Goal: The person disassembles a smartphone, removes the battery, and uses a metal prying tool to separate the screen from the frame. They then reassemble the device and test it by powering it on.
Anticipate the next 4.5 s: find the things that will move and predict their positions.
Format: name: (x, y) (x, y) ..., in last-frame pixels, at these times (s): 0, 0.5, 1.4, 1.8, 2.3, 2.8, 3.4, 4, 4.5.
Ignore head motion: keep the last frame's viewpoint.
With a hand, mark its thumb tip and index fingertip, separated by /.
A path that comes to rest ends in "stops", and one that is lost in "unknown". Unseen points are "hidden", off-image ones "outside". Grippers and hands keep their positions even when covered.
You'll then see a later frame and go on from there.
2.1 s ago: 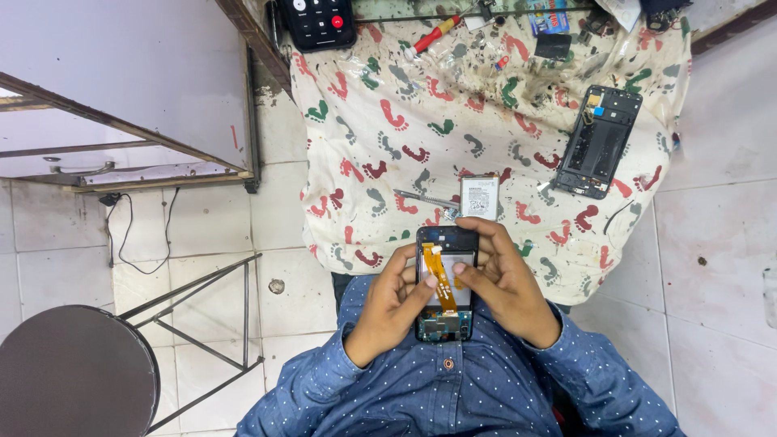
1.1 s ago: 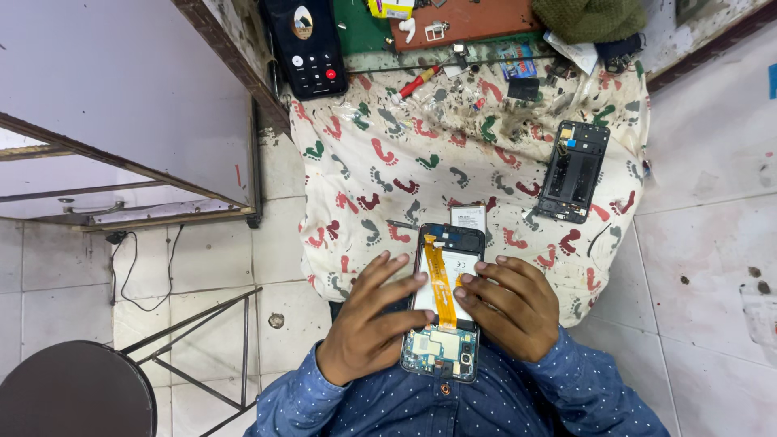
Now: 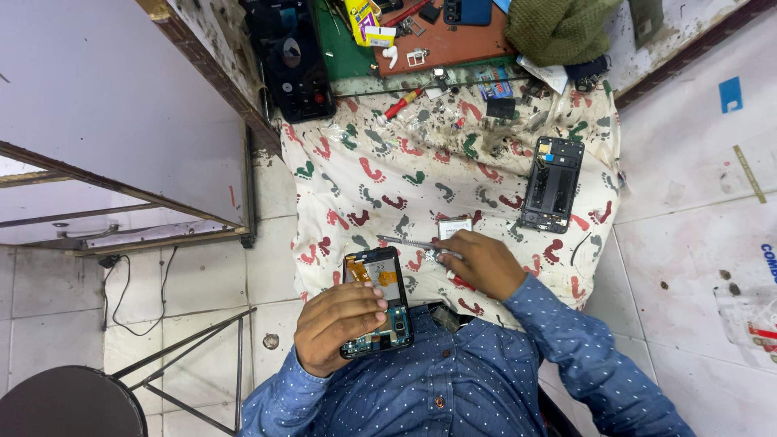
black smartphone with exposed internals: (378, 300) (370, 312) (383, 340) (384, 342) (381, 343) (381, 336) (393, 310) stops
metal scalpel-style prying tool: (410, 243) (435, 220) (513, 350) (509, 343) (502, 341) (494, 330) (465, 272) stops
left hand: (383, 324)/(381, 314) (378, 341)/(378, 332) (402, 369)/(381, 379) (401, 366)/(393, 370) (402, 367)/(381, 379) (395, 361)/(383, 361) (394, 300)/(378, 302) (396, 294)/(382, 300) (395, 293)/(380, 298)
right hand: (445, 260)/(442, 249) (436, 223)/(434, 222) (487, 359)/(507, 349) (487, 353)/(506, 342) (484, 351)/(501, 340) (476, 341)/(488, 324) (451, 281)/(445, 263) (439, 282)/(430, 268) (436, 284)/(426, 271)

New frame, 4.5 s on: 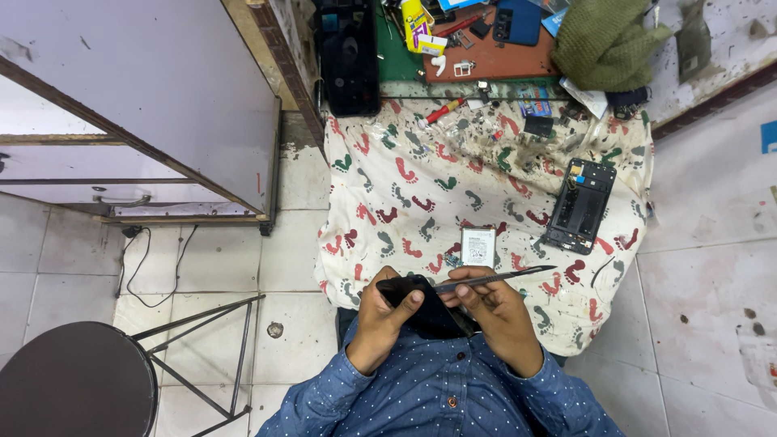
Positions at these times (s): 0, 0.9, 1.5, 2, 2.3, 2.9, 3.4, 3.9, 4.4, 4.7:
black smartphone with exposed internals: (421, 307) (416, 305) (414, 304) (409, 302) (407, 301) (408, 300) (408, 302) (409, 301) (408, 300) (404, 296)
metal scalpel-style prying tool: (495, 278) (490, 271) (488, 271) (478, 264) (478, 263) (481, 268) (487, 275) (487, 275) (484, 273) (466, 145)
left hand: (422, 292)/(405, 296) (414, 288)/(402, 291) (413, 287)/(402, 290) (405, 285)/(395, 289) (404, 284)/(392, 288) (406, 285)/(394, 288) (409, 292)/(397, 293) (411, 294)/(399, 293) (409, 290)/(396, 293) (403, 285)/(390, 291)
right hand: (463, 288)/(453, 275) (457, 286)/(447, 268) (456, 285)/(445, 268) (450, 279)/(436, 268) (445, 281)/(432, 270) (446, 282)/(433, 272) (450, 287)/(437, 279) (449, 288)/(437, 279) (452, 277)/(436, 276) (450, 153)/(435, 141)

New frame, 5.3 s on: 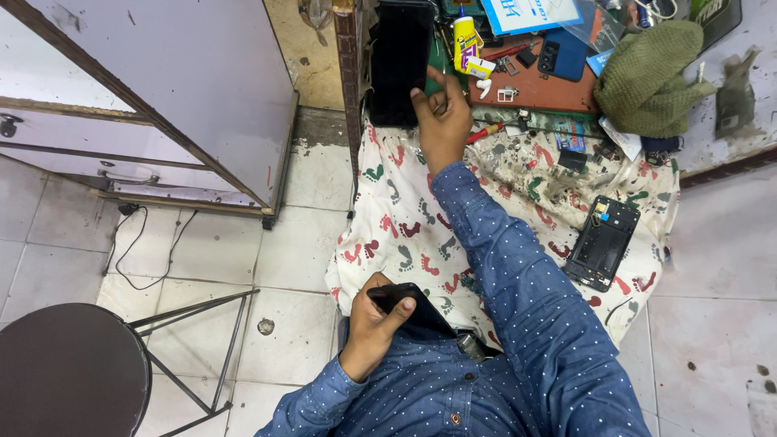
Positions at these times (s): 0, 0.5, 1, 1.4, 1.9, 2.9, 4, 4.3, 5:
black smartphone with exposed internals: (412, 311) (410, 308) (408, 309) (402, 312) (409, 316) (418, 336) (424, 339) (420, 338) (414, 327)
metal scalpel-style prying tool: (439, 107) (438, 101) (428, 126) (496, 204) (523, 349) (540, 396) (534, 352) (537, 364) (523, 343)
left hand: (412, 300)/(398, 302) (411, 297)/(395, 300) (409, 298)/(393, 302) (414, 323)/(401, 318) (426, 347)/(414, 352) (433, 367)/(424, 372) (436, 369)/(424, 377) (435, 369)/(414, 380) (416, 353)/(406, 340)
right hand: (414, 90)/(428, 65) (415, 89)/(431, 67) (420, 129)/(424, 118) (479, 207)/(460, 206) (534, 361)/(507, 355) (550, 408)/(494, 397) (551, 350)/(502, 370) (551, 367)/(499, 379) (505, 358)/(481, 323)

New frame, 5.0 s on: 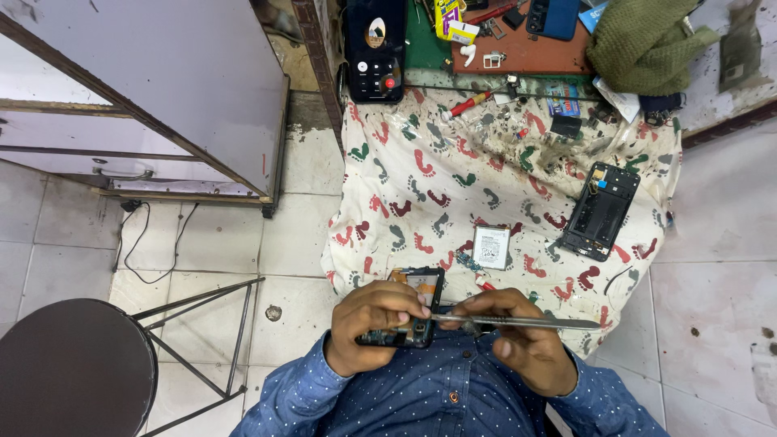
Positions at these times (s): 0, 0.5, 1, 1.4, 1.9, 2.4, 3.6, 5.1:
black smartphone with exposed internals: (403, 310) (410, 289) (418, 288) stops
metal scalpel-style prying tool: (515, 322) (485, 275) (486, 271) (483, 263) stops
left hand: (406, 336)/(394, 323) (411, 280)/(393, 280) (416, 279)/(403, 281) stops
right hand: (496, 338)/(473, 303) (462, 288)/(453, 259) (447, 281)/(439, 267) (437, 279)/(434, 270) stops

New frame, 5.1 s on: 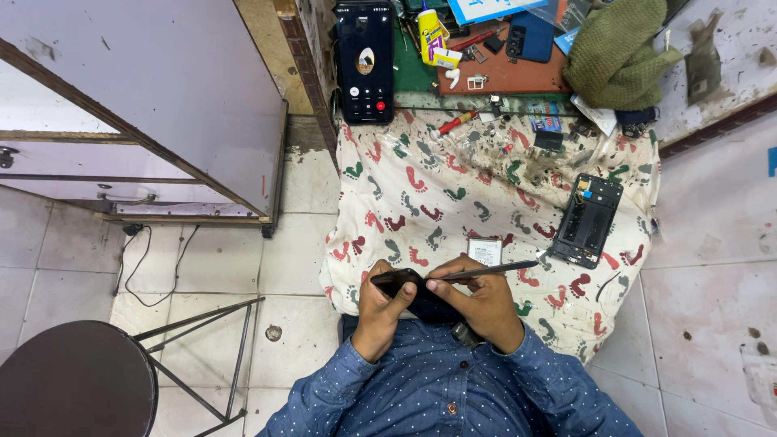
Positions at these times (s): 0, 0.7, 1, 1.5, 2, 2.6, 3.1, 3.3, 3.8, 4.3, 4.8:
black smartphone with exposed internals: (416, 296) (411, 295) (411, 296) (410, 297) (411, 297) (405, 299) (413, 319) (413, 320) (414, 329) (430, 342) (431, 344)
metal scalpel-style prying tool: (483, 272) (489, 279) (492, 284) (494, 284) (498, 287) (518, 313) hidden hidden hidden (531, 410) (531, 414)
left hand: (415, 283)/(402, 288) (416, 287)/(401, 288) (416, 290)/(397, 290) (417, 290)/(399, 290) (419, 291)/(401, 291) (416, 299)/(395, 297) (419, 334)/(398, 318) (421, 335)/(398, 321) (416, 344)/(404, 338) (442, 383)/(438, 373) (440, 382)/(438, 373)
right hand: (434, 287)/(433, 278) (436, 292)/(436, 283) (437, 294)/(437, 285) (438, 295)/(438, 286) (440, 297)/(440, 288) (488, 302)/(461, 299) (562, 421)/(540, 428) (559, 419)/(539, 421) (544, 417)/(530, 406) (466, 387)/(469, 357) (463, 384)/(464, 360)

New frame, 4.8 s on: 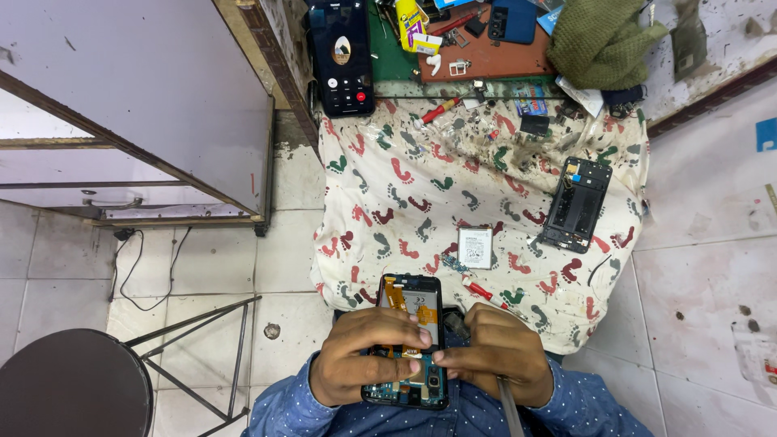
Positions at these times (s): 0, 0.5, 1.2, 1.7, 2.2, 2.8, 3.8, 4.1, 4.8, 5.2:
black smartphone with exposed internals: (407, 340) (408, 341) (411, 342) (416, 349) (420, 329) (413, 291) (398, 281) (391, 277) (402, 275) (404, 271)
metal scalpel-style prying tool: (510, 405) (508, 408) (505, 407) (502, 411) (499, 391) (476, 299) (452, 260) (450, 249) (454, 260) (454, 260)
left hand: (417, 379)/(414, 370) (418, 378)/(415, 369) (424, 373)/(414, 366) (428, 383)/(421, 373) (431, 338)/(417, 337) (426, 289)/(413, 287) (399, 259)/(393, 262) (386, 246)/(390, 241) (379, 256)/(391, 240) (365, 262)/(425, 255)
right hand: (442, 378)/(441, 355) (445, 379)/(446, 358) (443, 375)/(446, 358) (446, 377)/(450, 361) (452, 340)/(454, 326) (442, 290)/(440, 282) (452, 275)/(455, 257) (461, 267)/(461, 242) (426, 305)/(415, 291) (421, 305)/(414, 291)

